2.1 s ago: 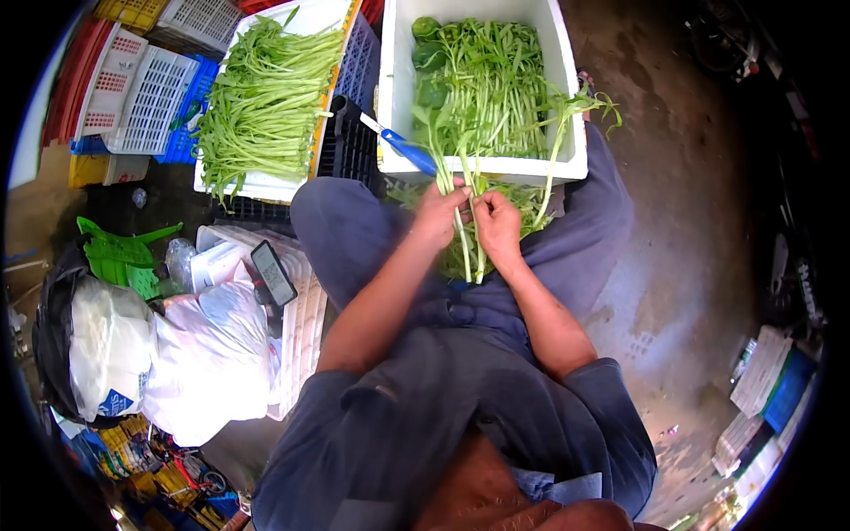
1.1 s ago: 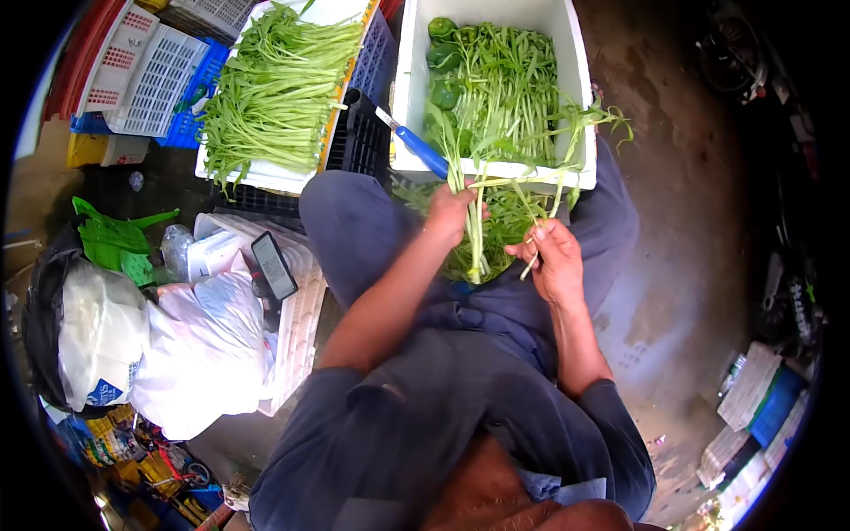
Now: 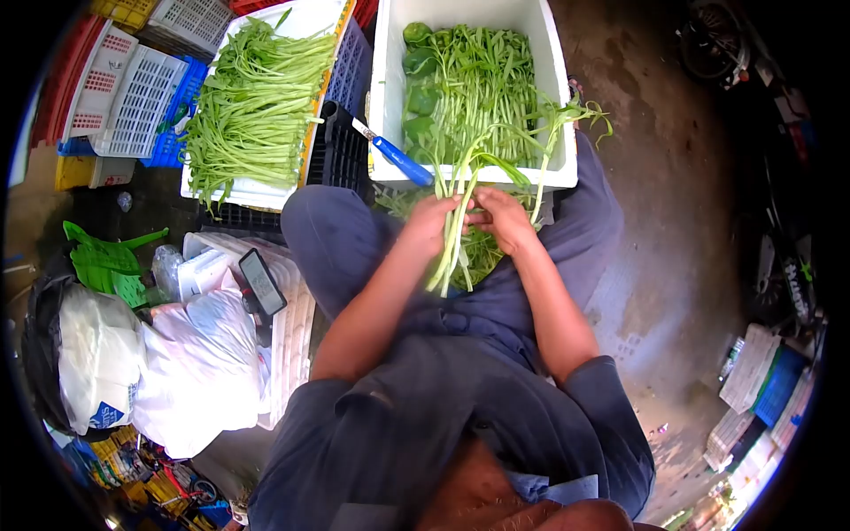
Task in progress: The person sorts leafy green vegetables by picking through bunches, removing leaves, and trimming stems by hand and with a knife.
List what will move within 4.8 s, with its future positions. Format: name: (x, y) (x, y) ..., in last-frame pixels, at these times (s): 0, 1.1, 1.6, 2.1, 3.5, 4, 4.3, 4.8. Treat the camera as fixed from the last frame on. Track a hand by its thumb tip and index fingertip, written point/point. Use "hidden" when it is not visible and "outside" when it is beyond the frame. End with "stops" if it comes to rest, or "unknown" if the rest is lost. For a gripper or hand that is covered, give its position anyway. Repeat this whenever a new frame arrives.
bunch of water spinach: (460, 192) (464, 197) (447, 189) (457, 188) (447, 177) (448, 178) (446, 181) (432, 179)
left hand: (457, 196)/(464, 197) (474, 205)/(477, 208) (458, 190)/(459, 191) (465, 196)/(469, 191) (463, 196)/(461, 186) (460, 199)/(460, 189) (459, 197)/(458, 190) (443, 179)/(446, 178)
right hand: (480, 197)/(471, 196) (484, 199)/(481, 208) (479, 231)/(479, 239) (481, 187)/(482, 171) (465, 171)/(475, 177) (467, 176)/(468, 184) (512, 163)/(514, 167) (489, 274)/(491, 266)

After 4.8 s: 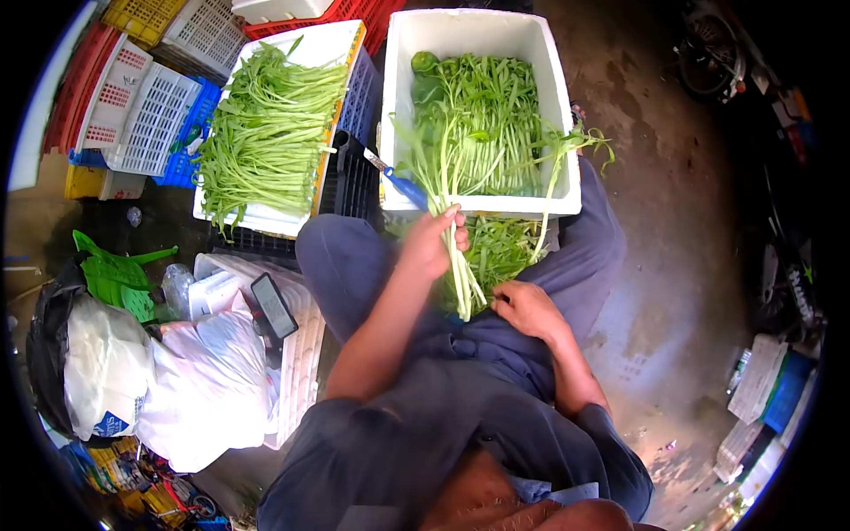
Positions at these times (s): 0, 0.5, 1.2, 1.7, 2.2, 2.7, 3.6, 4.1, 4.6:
bunch of water spinach: (442, 210) (461, 216) (470, 218) (464, 219) (467, 218) (450, 213) (444, 207) (456, 202) (460, 205)
long leafy water spinach stalk: (552, 185) (552, 185) (552, 185) (552, 185) (552, 185) (552, 185) (548, 185) (492, 218) hidden
left hand: (453, 210)/(455, 209) (466, 223)/(473, 218) (475, 233)/(480, 235) (467, 226)/(473, 229) (477, 233)/(479, 230) (451, 215)/(459, 218) (450, 210)/(462, 202) (475, 208)/(475, 204) (475, 221)/(474, 209)
right hand: (497, 301)/(498, 293) (486, 206)/(482, 201) (500, 169)/(491, 172) (510, 206)/(508, 214) (518, 183)/(518, 177) (564, 189)/(558, 192) (534, 224)/(546, 217) (488, 264)/(486, 253) (478, 259)/(479, 249)

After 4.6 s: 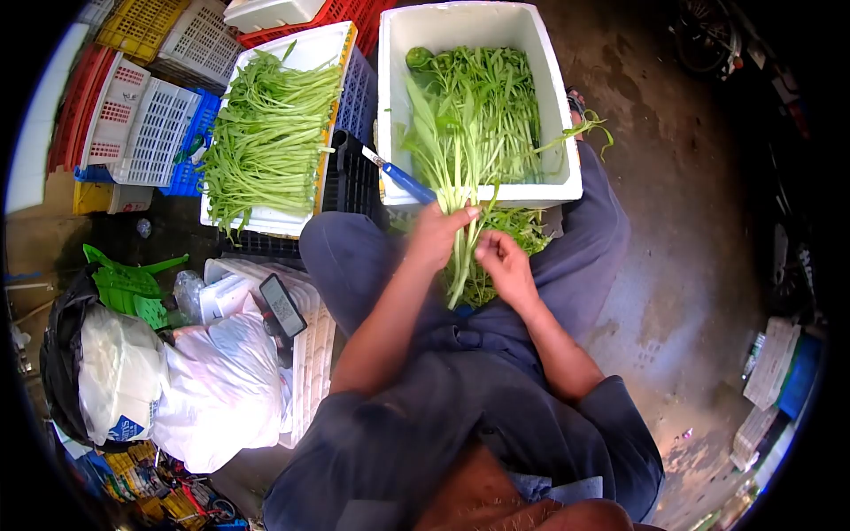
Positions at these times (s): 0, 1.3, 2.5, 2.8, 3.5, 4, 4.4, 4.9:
bunch of water spinach: (457, 195) (415, 186) (449, 181) (452, 200) (458, 205) stops
thin water spinach stalk with curled leaves: (559, 139) (559, 139) (546, 158) (497, 190) (510, 196) (516, 183) (505, 181) (502, 182)
left hand: (473, 211)/(471, 198) (419, 175)/(424, 174) (475, 194)/(475, 188) (476, 213)/(472, 206) (481, 226)/(475, 218) (482, 223)/(482, 218) (478, 221)/(476, 213) (486, 228)/(484, 218)
right hand: (478, 248)/(479, 238) (498, 293)/(511, 295) (521, 189)/(522, 182) (511, 216)/(516, 211) (546, 194)/(545, 195) (539, 170)/(542, 156) (514, 191)/(514, 193) (506, 221)/(499, 215)

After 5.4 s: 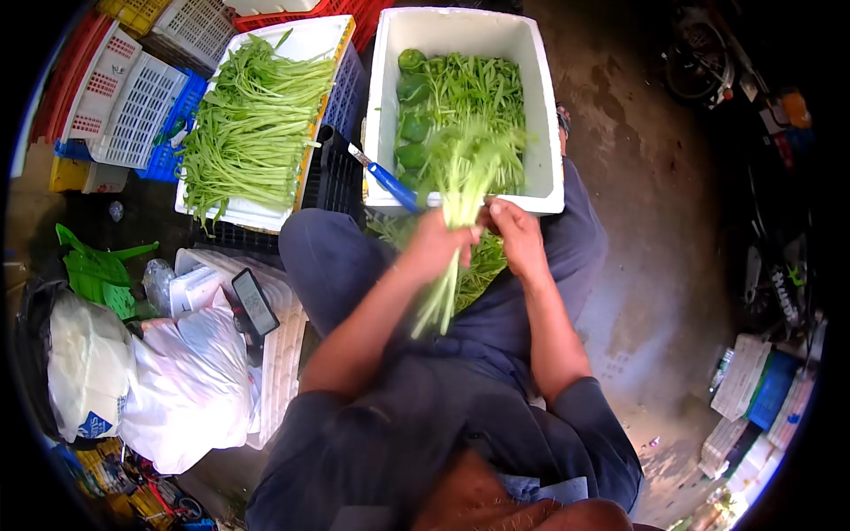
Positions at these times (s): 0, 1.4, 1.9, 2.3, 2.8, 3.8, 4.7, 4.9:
bunch of water spinach: (460, 216) (360, 112) (383, 124) (417, 150) (425, 163) (445, 169) (428, 159) (429, 159)
small handful of water spinach stalks: hidden (493, 123) (494, 132) (477, 157) (454, 162) hidden hidden hidden
left hand: (477, 233)/(474, 218) (371, 106)/(377, 102) (405, 124)/(402, 121) (442, 153)/(436, 147) (449, 168)/(448, 152) (459, 181)/(460, 160) (441, 164)/(440, 151) (441, 166)/(443, 152)
right hand: (498, 207)/(488, 207) (493, 140)/(492, 141) (488, 193)/(490, 185) (467, 222)/(480, 205) (446, 230)/(457, 201) (467, 179)/(484, 164) (451, 264)/(452, 257) (464, 256)/(467, 231)

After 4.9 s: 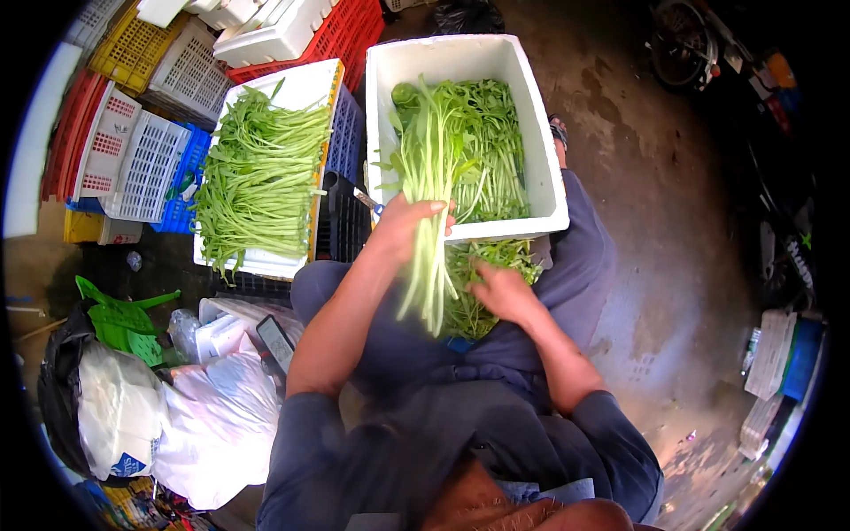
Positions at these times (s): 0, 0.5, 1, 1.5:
right hand: (475, 286)/(475, 262) (464, 208)/(462, 195) (464, 227)/(465, 227) (459, 315)/(457, 307)

